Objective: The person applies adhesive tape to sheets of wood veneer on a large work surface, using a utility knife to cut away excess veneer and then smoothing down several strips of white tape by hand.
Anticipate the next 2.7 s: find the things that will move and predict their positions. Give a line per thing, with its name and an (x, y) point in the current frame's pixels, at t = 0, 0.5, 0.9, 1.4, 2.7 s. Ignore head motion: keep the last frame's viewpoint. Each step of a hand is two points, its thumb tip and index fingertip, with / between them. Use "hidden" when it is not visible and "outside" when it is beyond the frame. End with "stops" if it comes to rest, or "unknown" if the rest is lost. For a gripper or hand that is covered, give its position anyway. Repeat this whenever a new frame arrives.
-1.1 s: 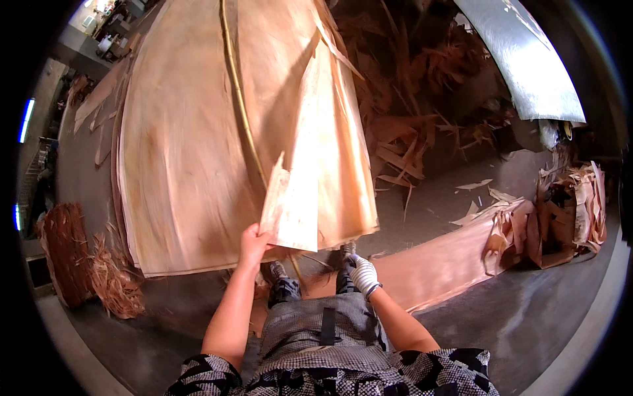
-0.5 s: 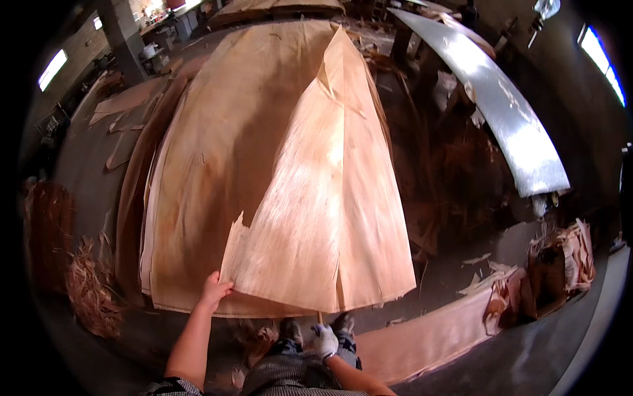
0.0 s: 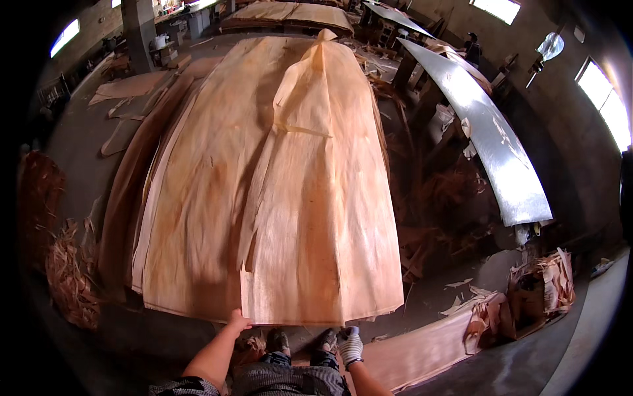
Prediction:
large wood veneer sheet: (318, 193) (294, 196) (255, 184) (268, 174) (471, 199)
long thin wooden pole: (343, 326) (324, 197) (287, 333) (279, 189) (508, 182)
left hand: (252, 321)/(248, 315) (251, 327)/(244, 321) (227, 357)/(226, 357) (239, 347)/(241, 348) (400, 286)/(381, 280)
right hand: (337, 336)/(345, 330) (324, 350)/(329, 350) (284, 343)/(291, 338) (316, 316)/(317, 317) (525, 285)/(526, 283)

